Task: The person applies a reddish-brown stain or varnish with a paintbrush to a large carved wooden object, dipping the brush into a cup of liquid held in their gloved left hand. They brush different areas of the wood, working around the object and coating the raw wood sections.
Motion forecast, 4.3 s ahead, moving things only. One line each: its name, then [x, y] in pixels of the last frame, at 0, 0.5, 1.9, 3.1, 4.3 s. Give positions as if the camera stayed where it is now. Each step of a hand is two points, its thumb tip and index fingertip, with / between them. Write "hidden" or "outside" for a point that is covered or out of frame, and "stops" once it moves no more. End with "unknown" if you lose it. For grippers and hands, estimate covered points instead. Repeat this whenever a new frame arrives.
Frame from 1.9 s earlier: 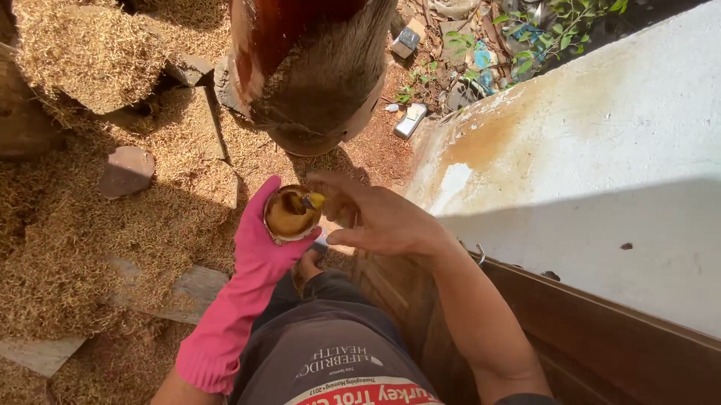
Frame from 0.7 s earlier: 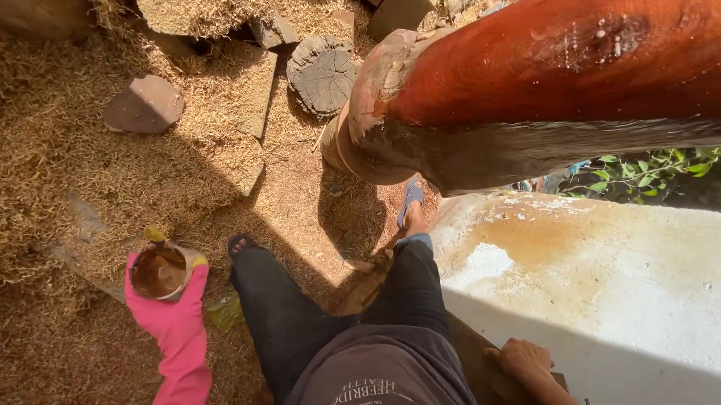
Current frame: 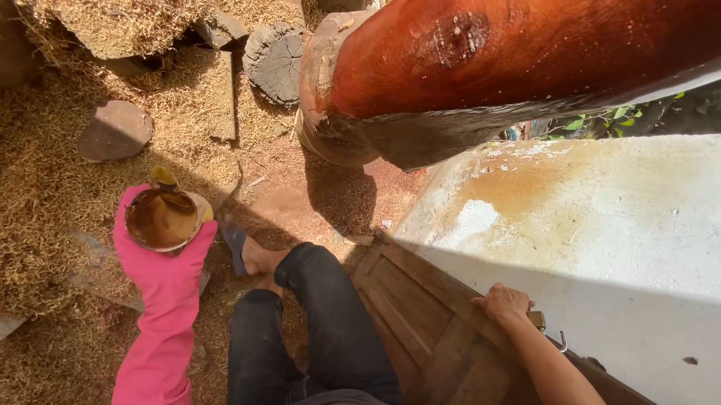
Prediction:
small plastic cup of stain: [163, 219] [155, 239] [162, 265] [350, 293] [338, 187]
yellow-handled paintbrush: [168, 187] [162, 205] [160, 230] [395, 317] [674, 201]
left hand: [213, 224]/[145, 194] [198, 241]/[136, 208] [211, 270]/[149, 241] [371, 332]/[351, 247] [384, 234]/[322, 148]
right hand: [472, 299]/[497, 295] [479, 295]/[502, 301] [467, 298]/[488, 300] [392, 359]/[399, 293] [689, 189]/[677, 196]

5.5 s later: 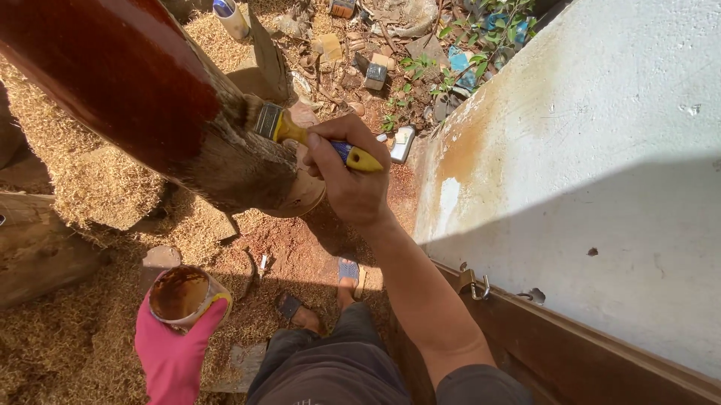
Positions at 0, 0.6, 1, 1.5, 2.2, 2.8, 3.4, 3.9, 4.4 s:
small plastic cup of stain: [184, 296] [188, 297] [181, 308] [201, 310] [284, 239] [223, 237] [162, 303] [181, 306] [188, 307]
yellow-handled paintbrush: [306, 136] [348, 174] [345, 174] [340, 162] [293, 247] [339, 212] [314, 220] [314, 224] [282, 252]
left hand: [224, 302]/[173, 283] [228, 306]/[168, 279] [219, 318]/[165, 287] [233, 328]/[182, 279] [304, 262]/[271, 211] [253, 251]/[212, 214] [195, 310]/[144, 291] [212, 314]/[168, 293] [216, 316]/[173, 293]
right hand: [314, 143]/[313, 145] [360, 169]/[358, 170] [369, 188]/[364, 180] [371, 188]/[369, 183] [284, 239]/[293, 245] [341, 204]/[341, 214] [327, 238]/[324, 232] [326, 239]/[324, 232] [285, 269]/[278, 261]

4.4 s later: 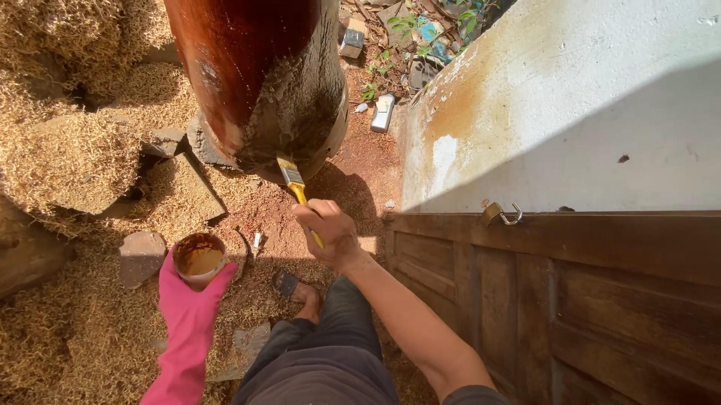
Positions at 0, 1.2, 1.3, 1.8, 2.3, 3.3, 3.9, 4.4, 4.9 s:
small plastic cup of stain: [199, 259] [221, 260] [223, 263] [272, 199] [221, 214] [239, 224] [257, 206] [264, 207] [264, 210]
yellow-handled paintbrush: [301, 198] [299, 197] [288, 213] [284, 206] [286, 202] [270, 179] [300, 199] [287, 191] [323, 173]
left hand: [233, 266]/[179, 247] [251, 270]/[199, 245] [254, 270]/[202, 243] [295, 218]/[249, 179] [248, 225]/[198, 200] [259, 225]/[221, 215] [275, 213]/[243, 198] [281, 214]/[250, 198] [279, 214]/[259, 199]
right hand: [303, 216]/[297, 206] [304, 212]/[301, 202] [295, 229]/[292, 218] [290, 224]/[280, 215] [299, 217]/[286, 211] [277, 189]/[270, 187] [309, 205]/[300, 205] [297, 195]/[292, 195] unknown

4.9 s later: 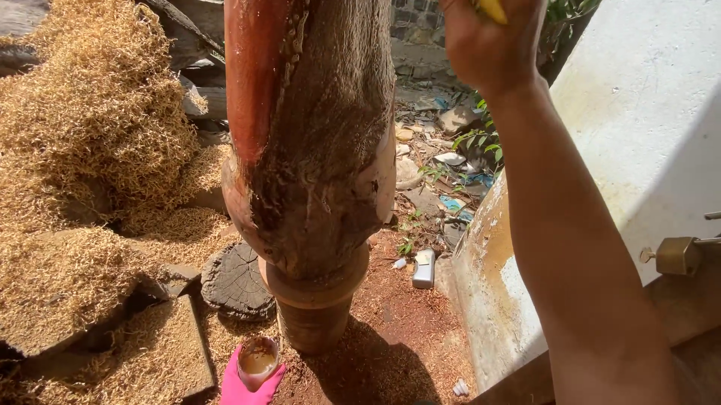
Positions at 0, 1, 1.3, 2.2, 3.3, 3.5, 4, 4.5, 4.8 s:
small plastic cup of stain: [258, 360] [280, 355] [334, 323] [313, 220] [259, 336] [259, 348] [276, 352] [288, 348] [284, 352]
yellow-handled paintbrush: [380, 172] [498, 103] [372, 272] [424, 100] [359, 274] [383, 235] [378, 288] [364, 273] [357, 289]
left hand: [281, 366]/[253, 344] [303, 367]/[267, 336] [355, 341]/[320, 295] [343, 229]/[293, 203] [284, 345]/[252, 325] [285, 356]/[249, 337] [298, 361]/[269, 341] [309, 361]/[272, 338] [308, 366]/[266, 342]

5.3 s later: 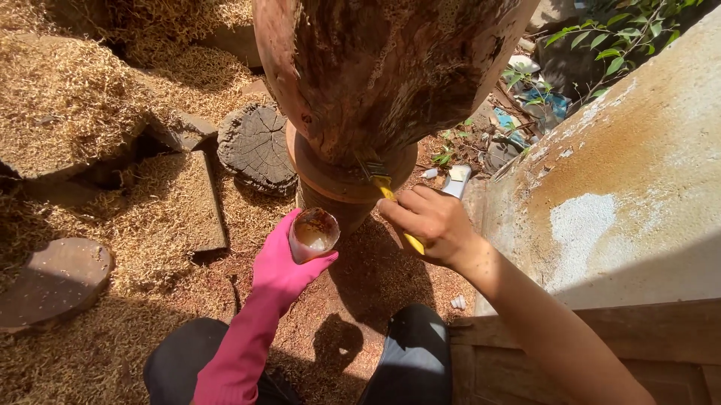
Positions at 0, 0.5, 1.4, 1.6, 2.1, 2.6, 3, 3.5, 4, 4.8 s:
small plastic cup of stain: [313, 234] [360, 176] [284, 204] [272, 209] [280, 214] [290, 221] [292, 220] [342, 191] [315, 40] [233, 186]
yellow-handled paintbrush: [390, 198] [386, 167] [461, 119] [393, 183] [418, 130] [425, 70] [349, 211] [361, 179] outside [393, 38]
left hand: [334, 258]/[294, 211] [387, 204]/[345, 140] [313, 221]/[267, 188] [300, 224]/[256, 198] [306, 229]/[255, 200] [314, 239]/[265, 203] [316, 242]/[270, 200] [365, 222]/[316, 151] [341, 91]/[275, 25] [268, 202]/[208, 164]
right hand: [393, 213]/[385, 204] [384, 182]/[376, 172] [452, 151]/[447, 146] [392, 200]/[395, 191] [426, 164]/[412, 155] [411, 98]/[405, 94] [357, 235]/[347, 215] [352, 193]/[359, 178] outside [403, 50]/[414, 49]

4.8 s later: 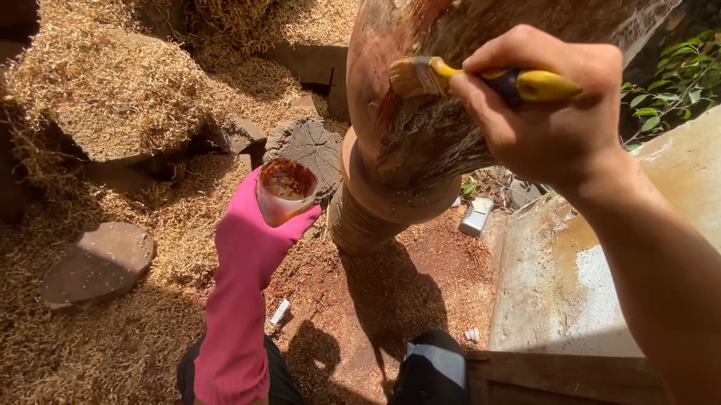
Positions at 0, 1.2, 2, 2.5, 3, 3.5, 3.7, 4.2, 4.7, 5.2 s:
small plastic cup of stain: [286, 191] [294, 206] [295, 213] [294, 213] [294, 216] [311, 224] [339, 231] [420, 204] [390, 195] [293, 217]
yellow-handled paintbrush: [473, 80] [472, 113] [408, 199] [407, 224] [419, 210] [402, 221] [435, 242] [472, 193] [492, 202] [518, 179]
left hand: [317, 210]/[266, 168] [319, 228]/[266, 184] [321, 234]/[268, 189] [320, 235]/[266, 191] [319, 238]/[267, 193] [333, 248]/[289, 199] [350, 259]/[318, 201] [440, 228]/[396, 171] [410, 215]/[362, 172] [324, 234]/[273, 197]
right hand: [480, 91]/[491, 91] [455, 135]/[461, 142] [412, 220]/[413, 215] [403, 236]/[408, 240] [420, 223]/[422, 218] [406, 238]/[405, 232] [429, 252]/[431, 246] [461, 206]/[461, 195] [481, 203]/[488, 199] [495, 208]/[496, 205]

